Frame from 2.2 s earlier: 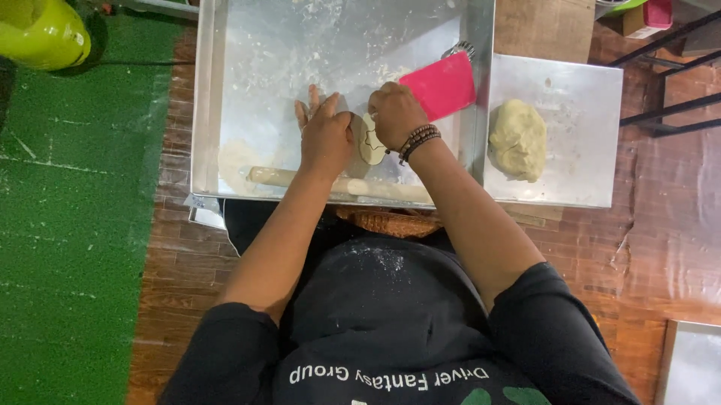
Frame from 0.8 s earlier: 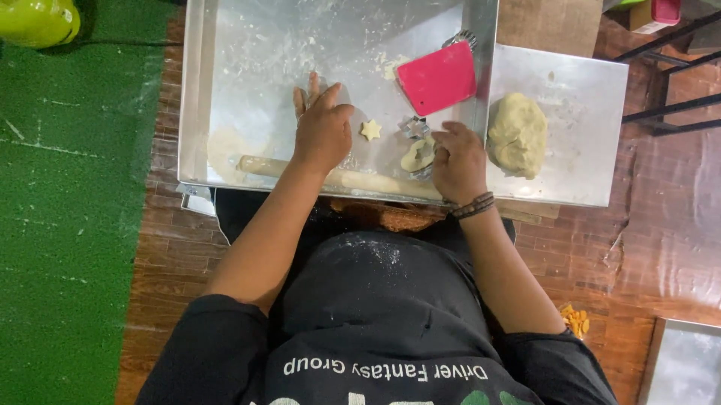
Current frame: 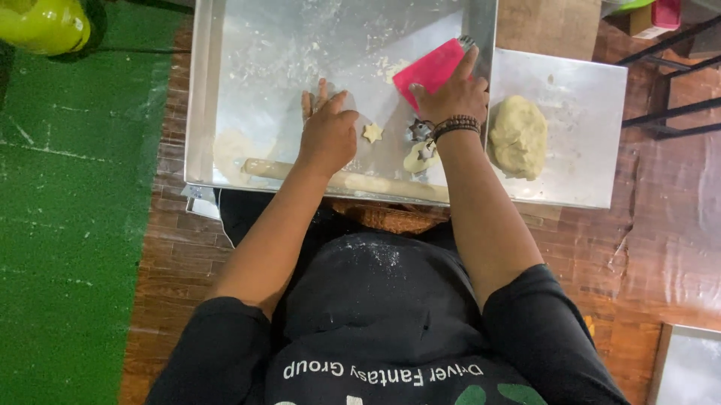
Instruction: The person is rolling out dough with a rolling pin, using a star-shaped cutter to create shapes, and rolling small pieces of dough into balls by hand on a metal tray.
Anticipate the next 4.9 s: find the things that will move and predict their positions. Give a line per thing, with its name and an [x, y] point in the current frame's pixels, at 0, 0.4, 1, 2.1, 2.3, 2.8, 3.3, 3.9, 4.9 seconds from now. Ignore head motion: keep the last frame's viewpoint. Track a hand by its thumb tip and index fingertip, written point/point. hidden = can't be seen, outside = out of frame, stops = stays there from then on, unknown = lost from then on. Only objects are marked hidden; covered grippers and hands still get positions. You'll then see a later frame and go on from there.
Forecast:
pink plastic dough scraper: [431, 73] [434, 63] [436, 78] [407, 133] [407, 141] [403, 141] [407, 132] [402, 125] [400, 122]
left hand: [350, 126]/[354, 130] [351, 125]/[358, 126] [353, 126]/[355, 129] [353, 125]/[360, 117] stops
right hand: [411, 88]/[479, 50] [421, 73]/[487, 47] [430, 94]/[450, 76] [410, 123]/[443, 99] [406, 136]/[438, 113] [399, 136]/[428, 110] [408, 126]/[438, 102] [401, 121]/[433, 96] [397, 116]/[432, 93]

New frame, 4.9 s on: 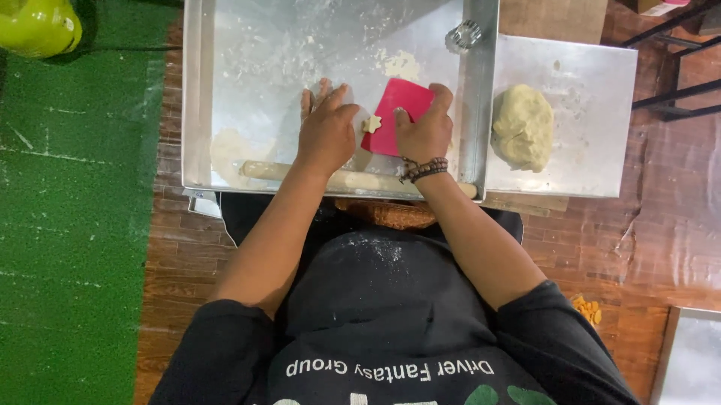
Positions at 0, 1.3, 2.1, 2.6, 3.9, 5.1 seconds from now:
pink plastic dough scraper: [400, 117] [407, 111] [401, 121] [420, 67] stops
star-shaped dough cutout: [372, 124] [354, 56] [354, 2] outside stops
left hand: [349, 123]/[358, 111] [354, 58]/[350, 43] outside [381, 85]/[382, 75] [406, 130]/[392, 147] [377, 126]/[385, 116]
right hand: [396, 111]/[433, 86] [414, 100]/[453, 78] [409, 106]/[437, 90] [462, 82]/[485, 53] [406, 162]/[399, 133] [511, 141]/[517, 132]

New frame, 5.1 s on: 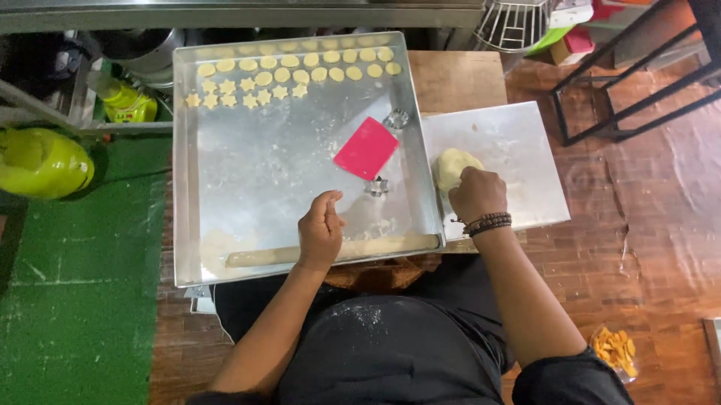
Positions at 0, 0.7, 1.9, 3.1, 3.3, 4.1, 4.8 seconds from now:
left hand: [332, 203]/[338, 194] [334, 208]/[341, 194] [345, 209]/[345, 199] [342, 201]/[343, 185] [325, 191]/[320, 160] [365, 227]/[351, 198] [354, 228]/[368, 217]
right hand: [456, 192]/[461, 183] [464, 196]/[466, 184] [489, 199]/[468, 188] [344, 254]/[325, 239] [349, 236]/[346, 215] [363, 226]/[357, 206] [365, 225]/[368, 218]

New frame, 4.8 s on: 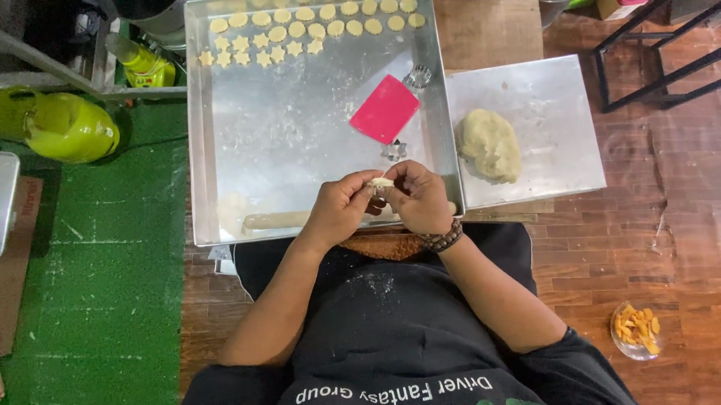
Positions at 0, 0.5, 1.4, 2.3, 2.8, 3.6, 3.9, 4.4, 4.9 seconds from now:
left hand: [372, 188]/[387, 177] [378, 186]/[375, 167] [371, 187]/[368, 169] [386, 210]/[383, 183] [375, 201]/[373, 188] [371, 195]/[368, 183] [371, 184]/[376, 187] [382, 197]/[377, 177] [367, 183]/[372, 192]
right hand: [384, 187]/[387, 180] [390, 183]/[382, 178] [387, 182]/[395, 165] [376, 195]/[385, 181] [374, 194]/[378, 179] [385, 202]/[392, 181] [378, 202]/[381, 170] [385, 192]/[387, 172] [382, 191]/[390, 176]

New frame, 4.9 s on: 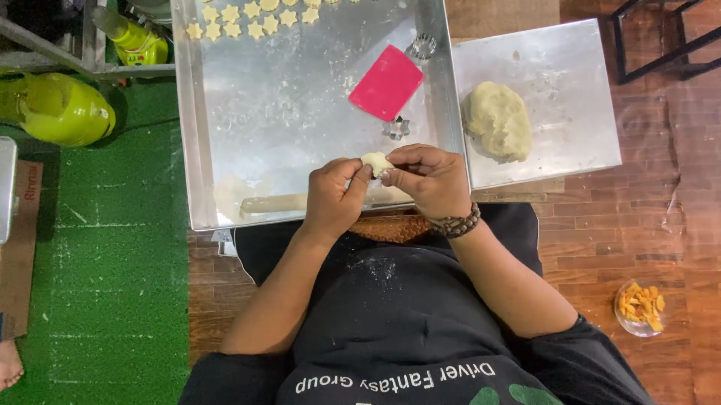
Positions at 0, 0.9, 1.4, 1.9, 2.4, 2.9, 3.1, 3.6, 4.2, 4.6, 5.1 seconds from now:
left hand: [366, 166]/[372, 174] [405, 193]/[414, 154] [437, 253]/[423, 141] [398, 210]/[387, 97] [447, 266]/[450, 150] [395, 198]/[377, 96] [429, 245]/[439, 141] [419, 200]/[406, 113] [395, 181]/[377, 94] [430, 215]/[420, 124] [385, 187]/[378, 98]
right hand: [383, 173]/[390, 157] [400, 134]/[367, 112] [414, 136]/[396, 97] [406, 199]/[393, 109] [356, 204]/[361, 165] [449, 119]/[394, 87] [438, 105]/[382, 72] [432, 103]/[375, 73] [417, 123]/[364, 99] [399, 103]/[350, 80] [382, 138]/[336, 118]

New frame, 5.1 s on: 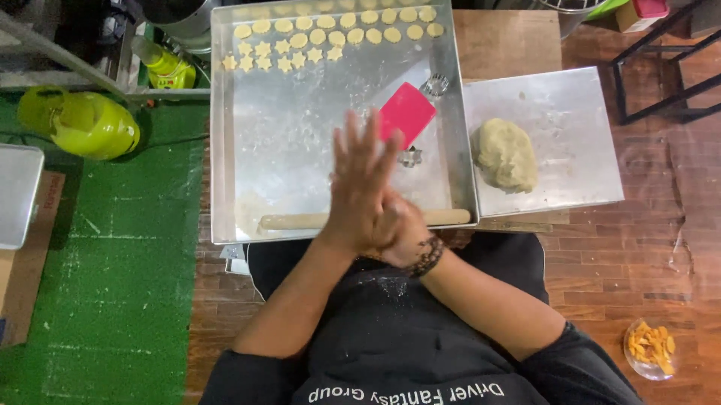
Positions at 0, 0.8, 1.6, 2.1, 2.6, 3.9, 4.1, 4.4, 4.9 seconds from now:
left hand: [402, 209]/[400, 130] [429, 227]/[416, 150] [412, 218]/[414, 141] [432, 221]/[418, 148] [405, 218]/[403, 146] [419, 241]/[422, 168] [414, 223]/[405, 152] [417, 207]/[407, 140] [414, 224]/[412, 151]
right hand: [400, 164]/[360, 145] [403, 144]/[358, 138] [436, 231]/[430, 153] [436, 180]/[404, 116] [404, 173]/[357, 137] [396, 157]/[356, 141] [399, 138]/[362, 124] [402, 143]/[367, 131] [376, 172]/[348, 160]

